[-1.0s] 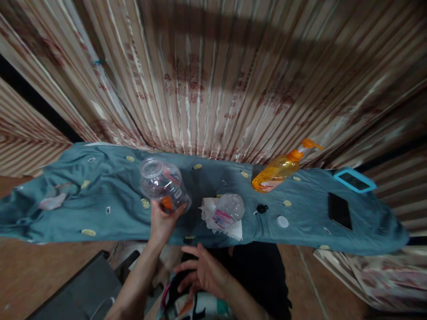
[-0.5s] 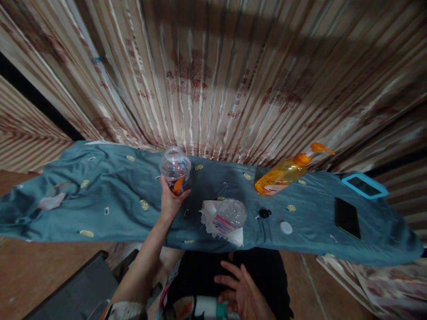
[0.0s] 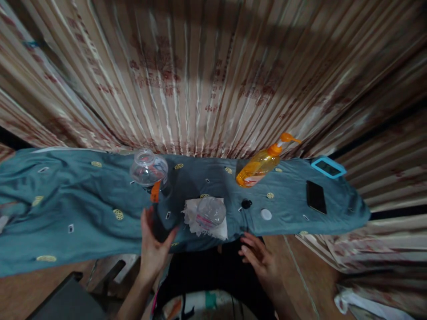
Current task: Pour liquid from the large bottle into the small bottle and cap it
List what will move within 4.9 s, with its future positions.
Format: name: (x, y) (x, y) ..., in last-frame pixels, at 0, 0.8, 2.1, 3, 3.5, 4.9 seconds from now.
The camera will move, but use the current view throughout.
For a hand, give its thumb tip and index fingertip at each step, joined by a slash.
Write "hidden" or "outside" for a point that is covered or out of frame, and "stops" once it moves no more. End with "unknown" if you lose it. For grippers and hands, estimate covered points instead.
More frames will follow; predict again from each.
black bottle cap: (246, 204) (246, 202) (217, 201) stops
left hand: (178, 223)/(146, 205) (225, 222)/(201, 189) (227, 219)/(201, 190) stops

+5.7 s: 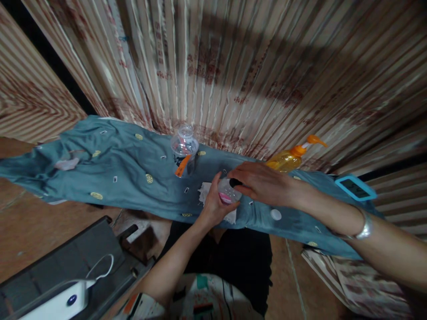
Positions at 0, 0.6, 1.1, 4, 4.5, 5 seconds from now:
white tissue: (216, 201) (216, 201) (216, 201) (223, 175) (243, 196) (223, 201)
left hand: (238, 203)/(220, 173) (238, 203)/(220, 173) (239, 203)/(219, 173) (234, 202)/(215, 169) (235, 202)/(211, 167) (234, 206)/(212, 181)
right hand: (233, 188)/(229, 182) (231, 188)/(228, 181) (232, 191)/(230, 181) (210, 170)/(208, 167) (226, 170)/(220, 169) (228, 181)/(232, 177)

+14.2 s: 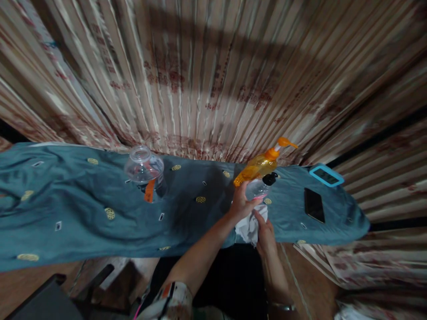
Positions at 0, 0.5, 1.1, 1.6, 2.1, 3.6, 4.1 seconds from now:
large clear bottle with orange label: (146, 174) (146, 174) (146, 174) (146, 174) (147, 175) (182, 216) (180, 214)
small clear bottle with pink label: (258, 190) (257, 193) (247, 204) stops
white bottle cap: (263, 221) (263, 221) (263, 221) (263, 221) (241, 231) (190, 222) (193, 213)
white tissue: (250, 227) (230, 225) (204, 224) stops
left hand: (262, 200)/(254, 183) (262, 205)/(252, 182) (191, 220)/(177, 198) (154, 209)/(107, 196) (169, 187)/(122, 163) (182, 226)/(167, 201) (182, 224)/(166, 199)

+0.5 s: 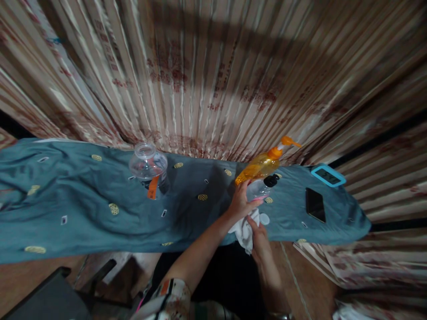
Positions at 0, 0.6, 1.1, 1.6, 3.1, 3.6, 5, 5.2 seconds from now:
large clear bottle with orange label: (150, 171) (150, 171) (150, 171) (150, 171) (185, 213) (183, 210) (192, 203) (189, 202)
small clear bottle with pink label: (258, 191) (250, 200) stops
white bottle cap: (264, 219) (264, 219) (264, 219) (242, 228) (194, 216) (197, 208) (197, 186) (194, 185)
white tissue: (232, 222) (206, 220) (206, 220) (206, 220) (206, 220) (206, 220) hidden (211, 189)
left hand: (263, 203)/(253, 180) (194, 216)/(179, 194) (157, 205)/(111, 192) (171, 184)/(125, 160) (184, 223)/(170, 197) (184, 220)/(169, 195) (199, 219)/(182, 186) (190, 220)/(162, 188)

